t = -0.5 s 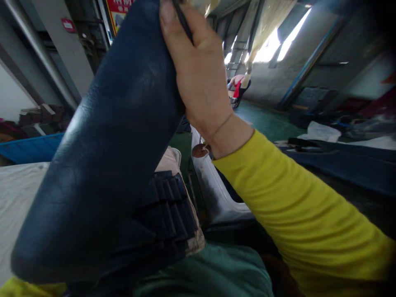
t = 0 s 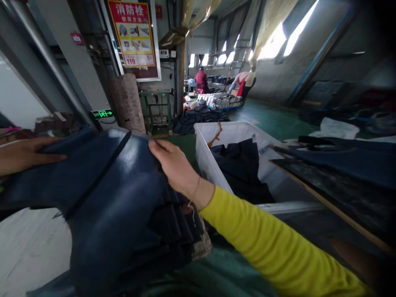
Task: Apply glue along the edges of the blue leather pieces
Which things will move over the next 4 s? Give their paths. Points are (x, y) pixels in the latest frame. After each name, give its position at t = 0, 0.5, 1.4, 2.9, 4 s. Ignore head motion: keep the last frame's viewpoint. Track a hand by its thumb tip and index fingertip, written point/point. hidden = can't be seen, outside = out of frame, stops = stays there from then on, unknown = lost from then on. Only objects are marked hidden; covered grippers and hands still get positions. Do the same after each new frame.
blue leather piece: (102, 190) (114, 205) (118, 224) (123, 221) (140, 224)
right hand: (148, 140)/(144, 149) (153, 201)/(150, 202) (142, 233)/(147, 231) (150, 249)/(151, 250) (164, 211)/(166, 214)

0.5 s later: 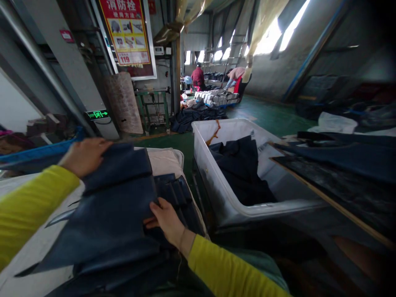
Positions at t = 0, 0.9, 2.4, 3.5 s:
blue leather piece: (108, 213) (114, 233) (120, 229) (138, 230)
left hand: (113, 167)/(118, 154) (114, 206)/(121, 200) (145, 202)/(147, 196) (154, 204)/(155, 195)
right hand: (151, 206)/(148, 207) (140, 241)/(146, 238) (150, 256)/(151, 257) (163, 214)/(165, 217)

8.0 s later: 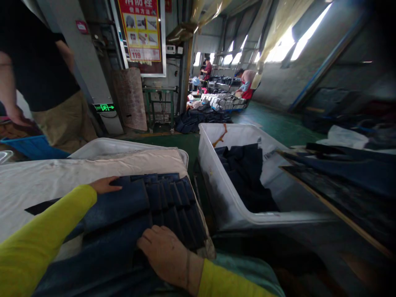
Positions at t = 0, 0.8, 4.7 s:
blue leather piece: (111, 223) (123, 220) (124, 208)
left hand: (123, 187)/(120, 178) (129, 186)/(136, 185) (147, 209)/(151, 201)

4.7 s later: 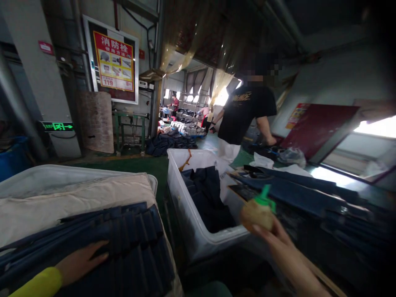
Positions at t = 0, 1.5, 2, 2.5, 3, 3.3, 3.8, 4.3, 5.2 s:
glue bottle with green nozzle: hidden (134, 206) (155, 199) (164, 203) (168, 194) (163, 193) (158, 195) (160, 197) (166, 204)
left hand: (102, 257)/(109, 244) (99, 249)/(105, 239) stops

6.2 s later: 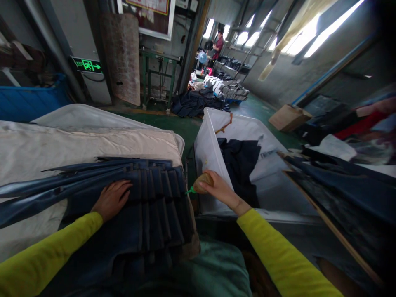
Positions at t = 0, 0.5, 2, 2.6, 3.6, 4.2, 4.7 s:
glue bottle with green nozzle: (202, 184) (208, 202) (220, 229) (220, 231) (209, 207) (201, 191) (193, 173)
right hand: (201, 183)/(202, 172) (209, 203)/(213, 191) (224, 230)/(225, 216) (224, 231)/(224, 217) (210, 211)/(217, 198) (200, 193)/(205, 181) (191, 176)/(195, 164)

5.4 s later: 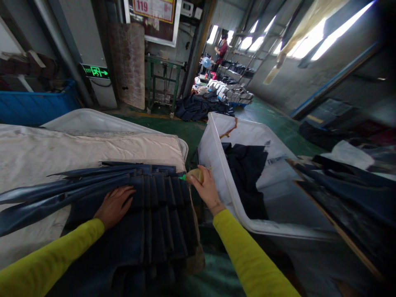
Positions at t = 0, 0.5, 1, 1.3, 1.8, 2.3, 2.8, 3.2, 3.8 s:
glue bottle with green nozzle: (195, 177) (202, 193) (204, 195) (205, 201) (209, 211) (217, 232) (221, 241) (215, 232) (212, 224)
right hand: (193, 177)/(198, 166) (202, 190)/(204, 178) (205, 192)/(207, 181) (207, 198)/(209, 186) (210, 209)/(211, 196) (219, 229)/(216, 212) (223, 239)/(219, 221) (218, 232)/(217, 216) (214, 227)/(214, 210)

